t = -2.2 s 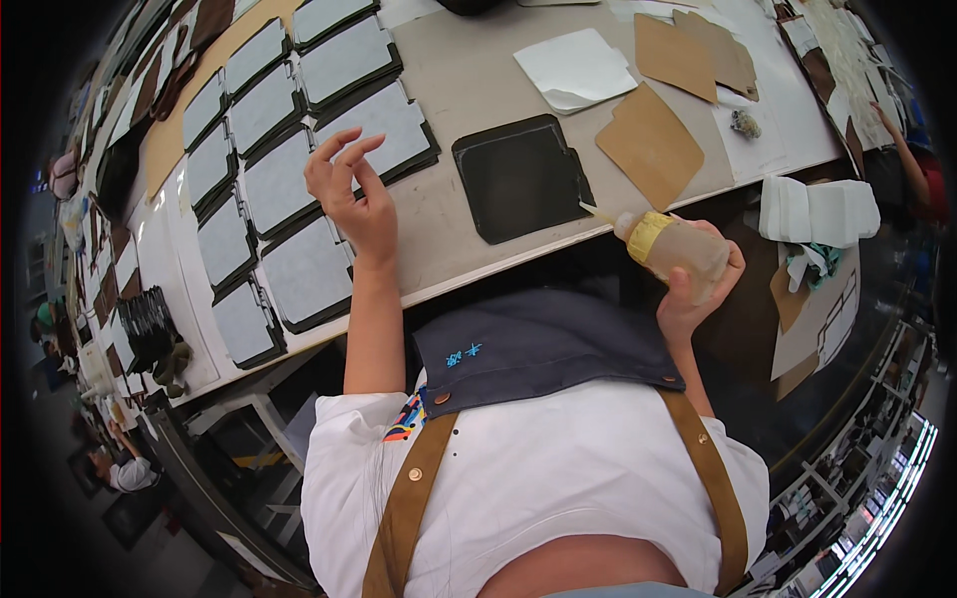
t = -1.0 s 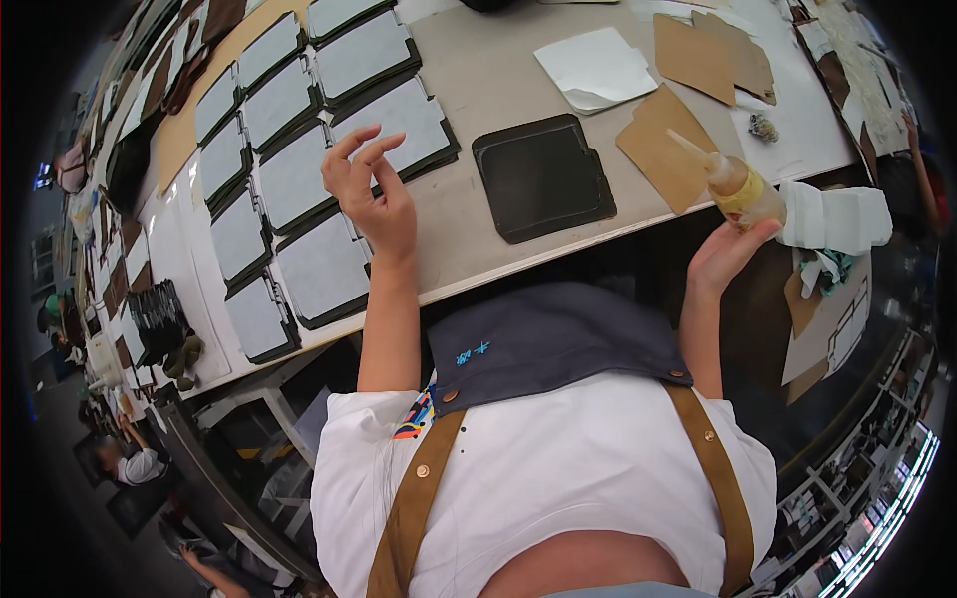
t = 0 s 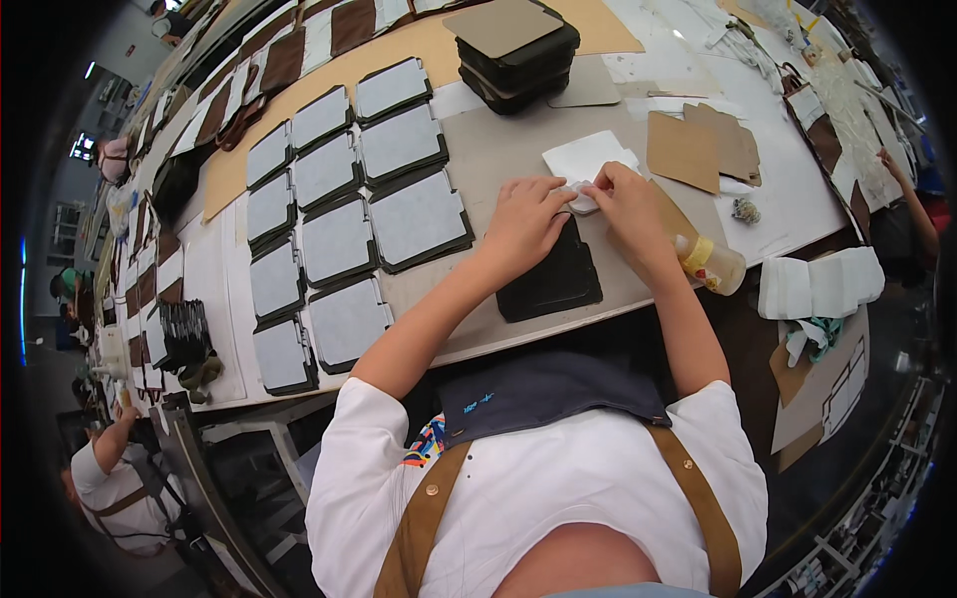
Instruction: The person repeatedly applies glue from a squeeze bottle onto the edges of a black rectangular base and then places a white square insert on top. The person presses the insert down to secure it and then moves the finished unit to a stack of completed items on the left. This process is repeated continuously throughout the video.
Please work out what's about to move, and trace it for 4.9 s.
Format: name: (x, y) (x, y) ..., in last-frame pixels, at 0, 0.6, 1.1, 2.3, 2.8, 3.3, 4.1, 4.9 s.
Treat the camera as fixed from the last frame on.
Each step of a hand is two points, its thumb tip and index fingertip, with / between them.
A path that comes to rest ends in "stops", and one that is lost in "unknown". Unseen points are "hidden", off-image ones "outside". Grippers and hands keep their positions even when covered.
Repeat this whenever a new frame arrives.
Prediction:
white square insert: (589, 164) (731, 106) (521, 217) (546, 272) (538, 265) stops
left hand: (560, 217)/(573, 197) (583, 195)/(579, 159) (501, 199)/(527, 202) (514, 279)/(512, 248) (507, 269)/(506, 252) (508, 270)/(506, 254) (505, 271)/(502, 253) (501, 284)/(499, 255)
right hand: (588, 188)/(600, 189) (736, 130)/(732, 129) (586, 227)/(594, 207) (589, 259)/(594, 258) (579, 256)/(587, 251) (580, 259)/(585, 242) (577, 259)/(576, 242) (582, 267)/(578, 244)

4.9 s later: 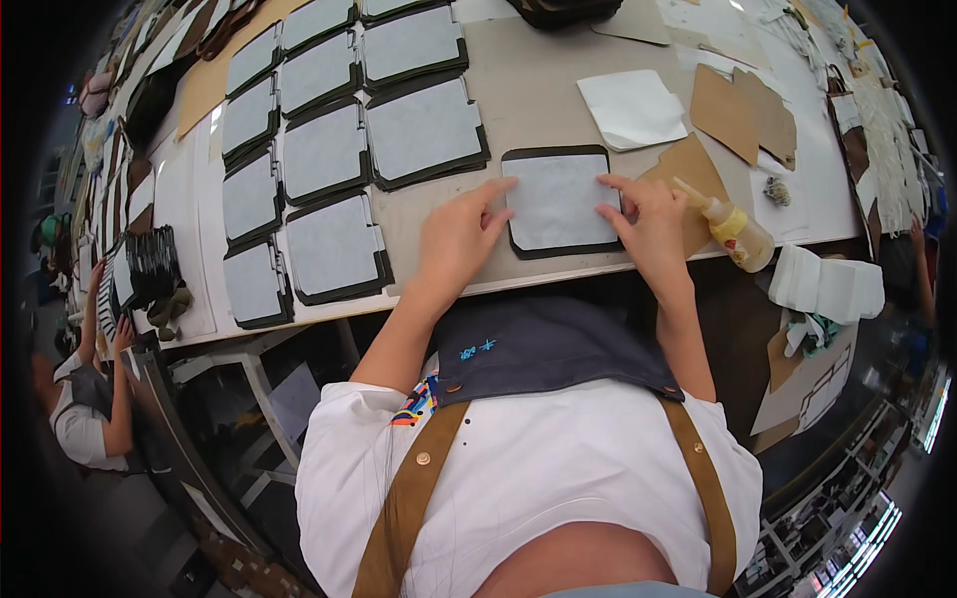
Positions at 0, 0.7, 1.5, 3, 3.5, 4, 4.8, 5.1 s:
black rectangular base: (561, 202) (561, 202) (561, 202) (561, 202) (557, 215) (310, 199) (247, 199) (247, 199)
white square insert: (559, 202) (561, 201) (561, 201) (561, 201) (556, 214) (309, 200) (244, 198) (244, 198)
left hand: (511, 215)/(512, 182) (523, 227)/(531, 180) (614, 263)/(613, 182) (522, 242)/(520, 197) (512, 211)/(512, 211) (276, 200)/(279, 199) (255, 168)/(248, 158) (516, 179)/(525, 158)
right hand: (603, 209)/(603, 183) (606, 199)/(606, 163) (663, 211)/(658, 187) (583, 251)/(586, 246) (585, 260)/(591, 259) (622, 230)/(622, 216) (752, 241)/(764, 230) (752, 244)/(754, 232)

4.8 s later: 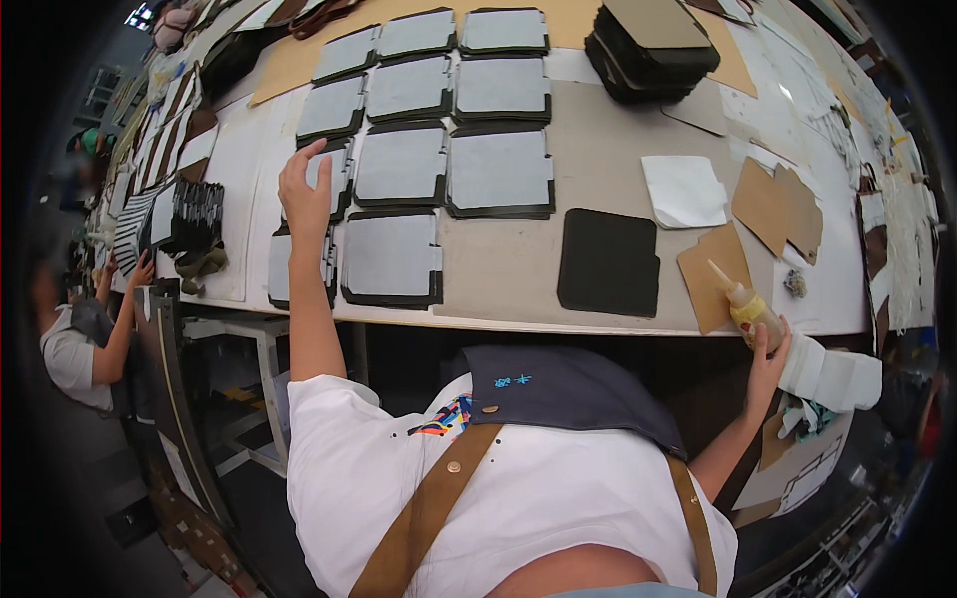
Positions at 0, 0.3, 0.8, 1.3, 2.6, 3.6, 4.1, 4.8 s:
glue squeeze bottle with yellow label: (752, 315) (752, 316) (754, 302) (718, 284) (704, 284) (658, 242) (658, 227) (662, 284)
left hand: (330, 158)/(324, 146) (575, 235)/(587, 218) (582, 262)/(592, 253) (562, 252)/(555, 247) (556, 246)/(547, 244) (548, 236)/(543, 235) (541, 230)/(543, 225) (544, 231)/(543, 226)
right hand: (766, 326)/(778, 318) (765, 329)/(769, 318) (766, 318)/(786, 299) (718, 294)/(758, 283) (700, 293)/(742, 283) (653, 261)/(699, 217) (661, 242)/(693, 190) (684, 295)/(696, 232)

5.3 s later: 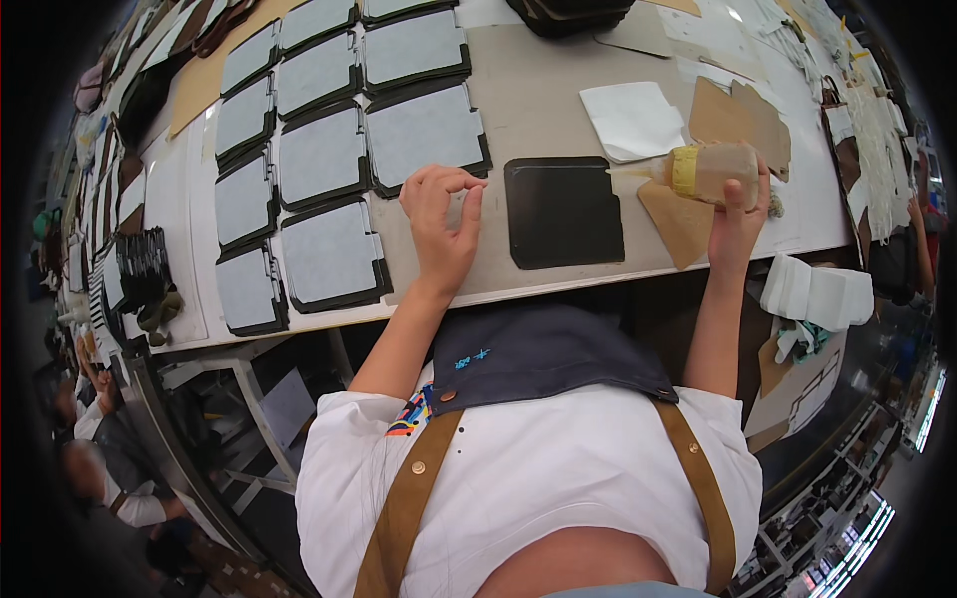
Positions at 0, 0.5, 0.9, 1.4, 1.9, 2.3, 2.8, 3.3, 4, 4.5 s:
glue squeeze bottle with yellow label: (709, 173) (702, 174) (703, 197) (709, 211) (706, 221) (705, 240) (702, 302) (673, 311) (657, 278) (746, 237)
right hand: (733, 180)/(744, 147) (709, 181)/(733, 144) (709, 210)/(738, 162) (716, 226)/(742, 175) (713, 239)/(737, 181) (716, 256)/(734, 196) (715, 319)/(737, 291) (667, 332)/(715, 303) (693, 313)/(698, 256) (752, 237)/(779, 235)

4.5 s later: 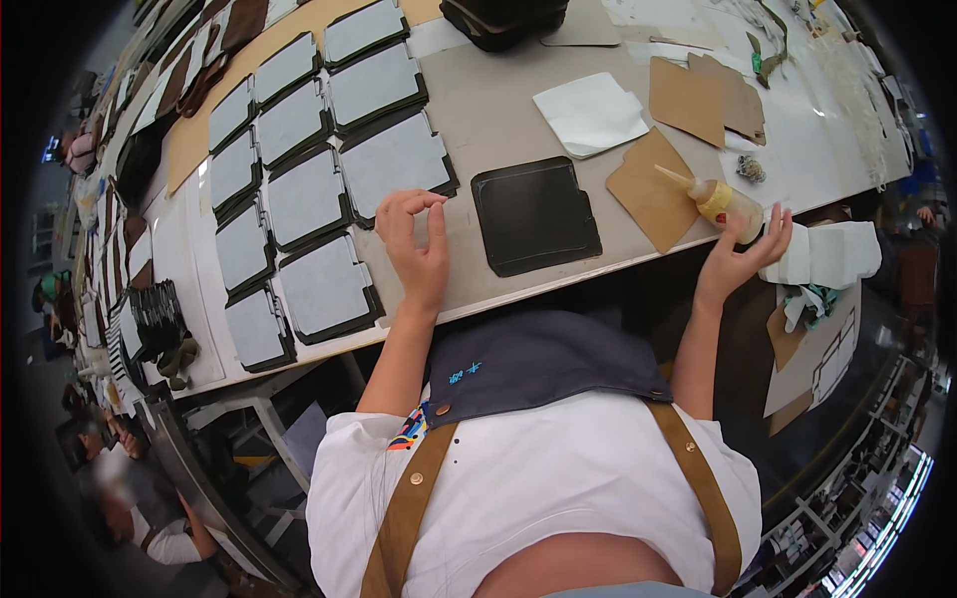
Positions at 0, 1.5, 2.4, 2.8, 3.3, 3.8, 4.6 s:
white square insert: (591, 114) (543, 244) (536, 213) stops
left hand: (440, 205)/(440, 205) (499, 220)/(509, 205) (502, 236)/(495, 206) (504, 236)/(494, 209) (504, 236)/(494, 207) (504, 238)/(493, 207) (500, 242)/(495, 195)
right hand: (733, 207)/(761, 199) (575, 229)/(577, 229) (568, 199)/(580, 198) (570, 198)/(581, 189) (572, 200)/(573, 183) (571, 201)/(574, 182) (592, 205)/(588, 176)

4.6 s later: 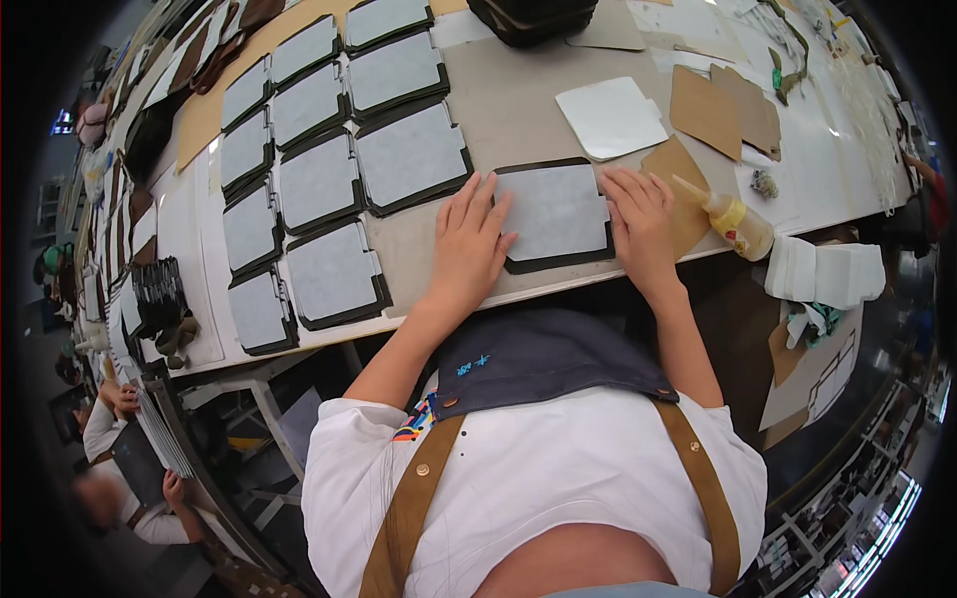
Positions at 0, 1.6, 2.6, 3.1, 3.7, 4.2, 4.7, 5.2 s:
glue squeeze bottle with yellow label: (739, 226) (739, 226) (739, 226) (739, 226) (739, 222) (765, 217) (708, 213) (673, 208)
black rectangular base: (552, 215) (552, 215) (533, 244) (275, 318) (263, 313) stops
white square insert: (552, 212) (552, 212) (545, 235) (277, 316) (260, 312) stops
left hand: (512, 240)/(510, 193) (489, 285)/(497, 265) (501, 218)/(503, 218) (251, 309)/(254, 309) (244, 245)/(239, 234) (530, 218)/(537, 200) (560, 237)/(575, 209) (523, 232)/(527, 214)
right hand: (606, 209)/(604, 180) (584, 266)/(580, 262) (580, 286)/(576, 281) (611, 239)/(605, 226) (754, 224)/(772, 213) (780, 242)/(775, 231) (715, 231)/(749, 202) (669, 220)/(717, 196)

